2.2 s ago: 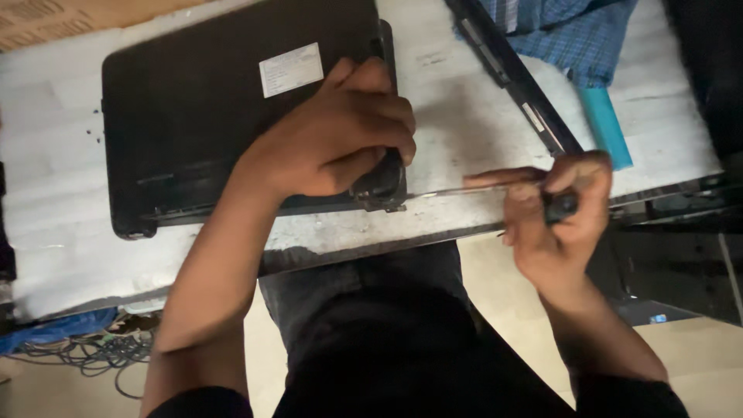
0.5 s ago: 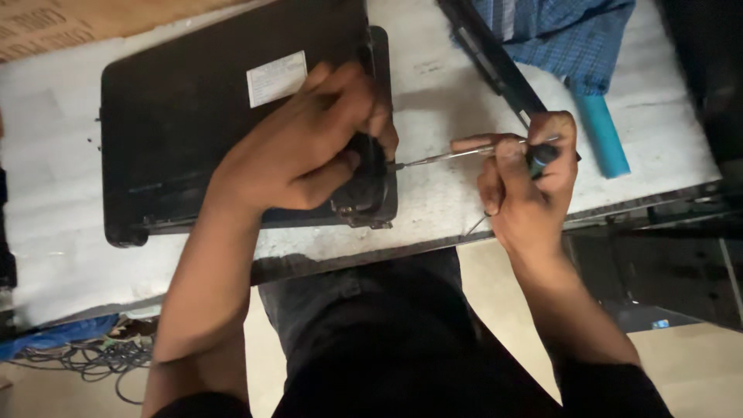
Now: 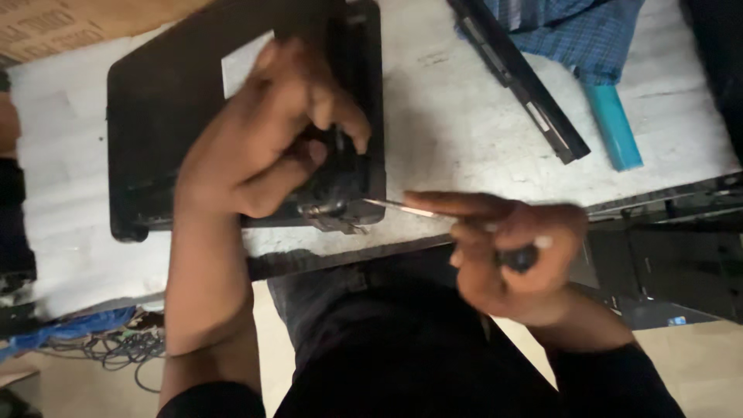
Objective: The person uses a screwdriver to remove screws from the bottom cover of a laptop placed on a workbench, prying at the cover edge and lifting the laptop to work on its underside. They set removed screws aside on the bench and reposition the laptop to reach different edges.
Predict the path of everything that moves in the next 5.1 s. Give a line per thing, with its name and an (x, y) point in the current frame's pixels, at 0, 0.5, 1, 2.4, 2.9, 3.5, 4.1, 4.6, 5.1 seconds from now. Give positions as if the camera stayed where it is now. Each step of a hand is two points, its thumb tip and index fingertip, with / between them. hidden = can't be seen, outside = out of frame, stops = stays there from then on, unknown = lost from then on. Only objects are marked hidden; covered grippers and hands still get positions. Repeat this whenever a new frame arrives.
black laptop: (232, 125) (223, 99) (96, 59) outside outside outside (135, 132) (150, 147) (172, 143)
thin metal pry tool: (453, 218) (381, 143) (341, 69) hidden hidden outside (43, 58) (91, 92) (136, 102)
dark-handled screwdriver: (513, 258) (471, 165) (450, 101) hidden hidden hidden outside outside outside
left hand: (314, 150)/(320, 126) (186, 72)/(153, 26) outside unknown
right hand: (473, 223)/(507, 223) (418, 133)/(463, 119) (367, 63)/(397, 6) unknown

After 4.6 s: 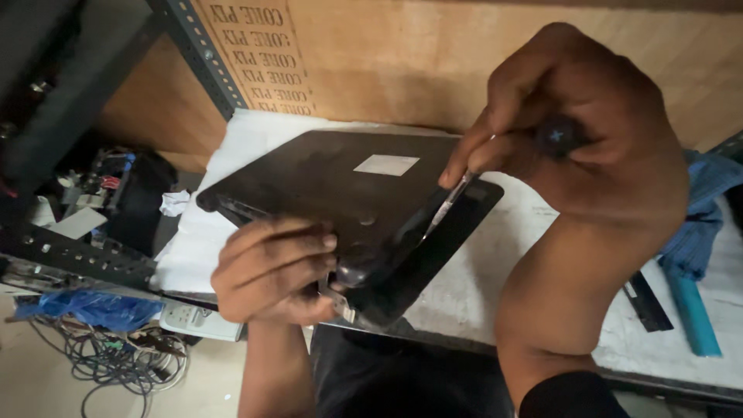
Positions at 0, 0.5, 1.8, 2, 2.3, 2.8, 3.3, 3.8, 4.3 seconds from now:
black laptop: (354, 203) (361, 205) (351, 205) (350, 209) (369, 210) (382, 207) (379, 212) stops
thin metal pry tool: (467, 180) (468, 190) (526, 150) (533, 175) (610, 259) (587, 313) (566, 331) (545, 356) (546, 351)
dark-handled screwdriver: (557, 137) (560, 144) hidden hidden hidden (668, 336) (633, 375) outside (577, 412)
left hand: (340, 287)/(323, 253) (357, 286)/(333, 268) (345, 319)/(318, 275) (368, 320)/(341, 281) (433, 299)/(419, 285) (466, 297)/(475, 288) (467, 316)/(485, 278) (471, 315)/(486, 280) (477, 314)/(491, 265)
right hand: (488, 150)/(505, 125) (484, 154)/(502, 132) (486, 145)/(511, 104) (497, 158)/(520, 115) (580, 263)/(602, 228) (590, 327)/(613, 318) (587, 342)/(577, 333) (558, 373)/(555, 365) (566, 392)/(556, 350)

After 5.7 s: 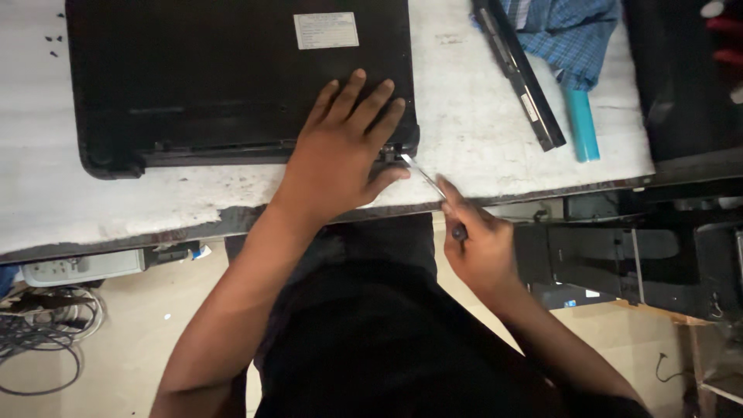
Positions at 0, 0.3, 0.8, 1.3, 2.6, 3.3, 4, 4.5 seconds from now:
thin metal pry tool: (441, 192) (432, 202) (416, 205) (434, 174) (421, 13) (425, 82) (422, 70) (430, 47)
dark-handled screwdriver: (460, 233) (464, 232) (424, 233) (458, 241) (448, 35) (454, 93) (455, 85) (468, 69)
small black plastic hinge cover: (407, 142) (407, 142) (410, 144) (420, 111) (433, 130) (430, 127) (423, 123) (425, 100)
left hand: (409, 174)/(397, 105) (413, 167)/(397, 103) (413, 189)/(399, 105) (411, 186)/(398, 105) (340, 147)/(358, 70) (325, 135)/(334, 66) (328, 134)/(337, 70) (349, 142)/(364, 100)
right hand: (446, 215)/(441, 186) (440, 218)/(429, 187) (411, 210)/(408, 173) (456, 198)/(433, 170) (420, 39)/(436, 27) (441, 146)/(434, 115) (435, 132)/(436, 109) (437, 112)/(457, 85)

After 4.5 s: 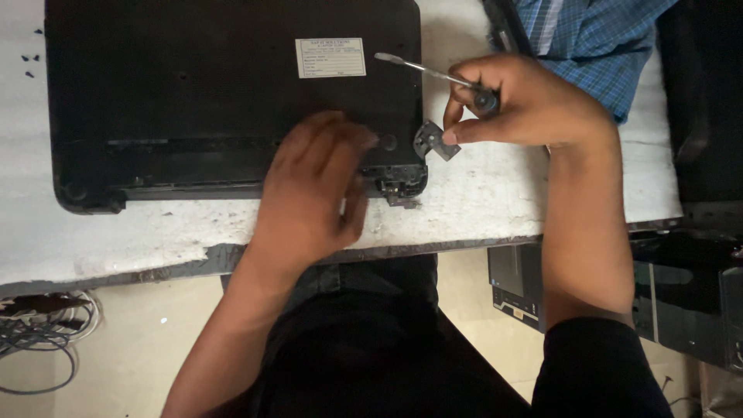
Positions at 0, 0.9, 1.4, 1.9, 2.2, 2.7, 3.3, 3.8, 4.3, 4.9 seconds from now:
thin metal pry tool: (443, 77) (476, 64) (453, 52) (434, 43) (477, 35) (465, 39) stops
dark-handled screwdriver: (484, 102) (495, 99) (474, 75) (457, 55) (501, 35) (506, 97) (473, 113) (468, 110) (445, 151) (447, 140)
small black plastic hinge cover: (435, 142) (466, 103) hidden hidden hidden hidden hidden hidden hidden hidden
left hand: (349, 182)/(366, 139) (384, 199)/(394, 156) (385, 196)/(392, 150) (378, 206)/(391, 148) (380, 204)/(392, 146) (428, 104)/(442, 88) (440, 156)/(439, 143) (431, 162)/(434, 146) (427, 148)/(435, 142) (440, 180)/(428, 144)
right hand: (448, 145)/(471, 118) (465, 111)/(486, 89) outside (441, 54)/(460, 35) (479, 26)/(504, 23) (508, 57)/(554, 17) (447, 92)/(492, 77) (438, 136)/(439, 73) (447, 180)/(441, 146) (460, 176)/(443, 131)

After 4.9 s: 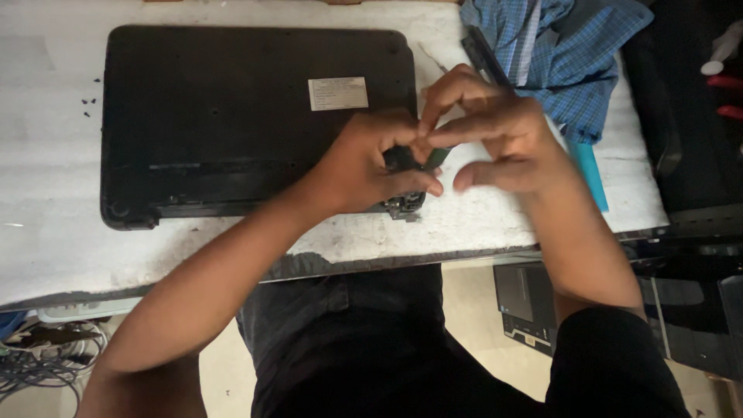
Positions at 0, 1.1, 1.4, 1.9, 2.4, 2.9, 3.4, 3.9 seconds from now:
thin metal pry tool: (442, 67) (451, 79) (455, 77) (416, 157) (419, 264) (421, 264) (427, 261) (439, 251)
dark-handled screwdriver: (439, 154) (470, 80) (472, 82) (461, 136) (489, 81) (470, 93) stops
left hand: (436, 193)/(424, 161) (363, 126)/(371, 119) (382, 126)/(390, 106) (412, 170)/(418, 150) (427, 290)/(423, 275) (425, 278)/(426, 278) (433, 281)/(433, 276) (451, 263)/(451, 262)
right hand: (453, 186)/(434, 146) (462, 95)/(468, 75) (459, 95)/(469, 81) (433, 164)/(424, 156) (448, 76)/(454, 82) (435, 94)/(443, 95) stops

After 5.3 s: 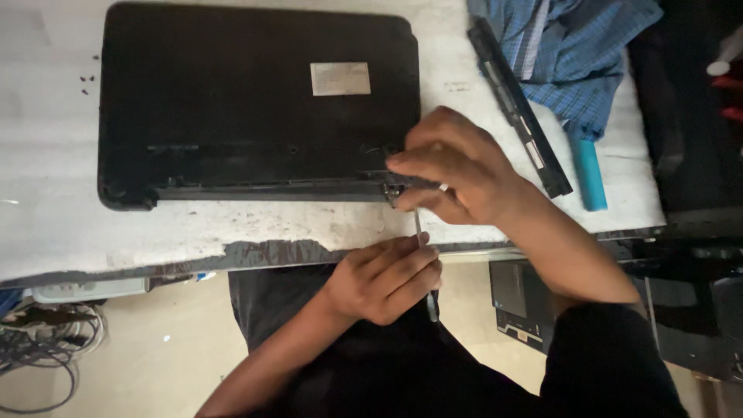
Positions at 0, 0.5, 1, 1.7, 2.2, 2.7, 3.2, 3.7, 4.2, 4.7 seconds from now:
thin metal pry tool: (423, 251) (408, 232) (409, 234) (413, 247) (412, 249) (409, 248) (428, 237) (401, 237) stops
dark-handled screwdriver: (425, 182) (433, 147) (425, 136) (439, 149) (437, 143) (436, 151) (427, 146) (429, 160) (439, 143) (439, 132)
left hand: (439, 270)/(431, 260) (426, 250)/(416, 239) (424, 243)/(413, 240) (431, 266)/(413, 256) (427, 267)/(412, 258) (420, 260)/(407, 257) (421, 223)/(428, 216) (409, 251)/(404, 244) (403, 245)/(396, 249) (404, 243)/(400, 242)
right hand: (406, 207)/(404, 162) (431, 177)/(420, 144) (421, 149)/(409, 107) (448, 159)/(432, 139) (435, 182)/(430, 126) (438, 172)/(428, 139) (414, 170)/(419, 123) (428, 169)/(423, 143) (437, 158)/(432, 122) (440, 136)/(434, 102)

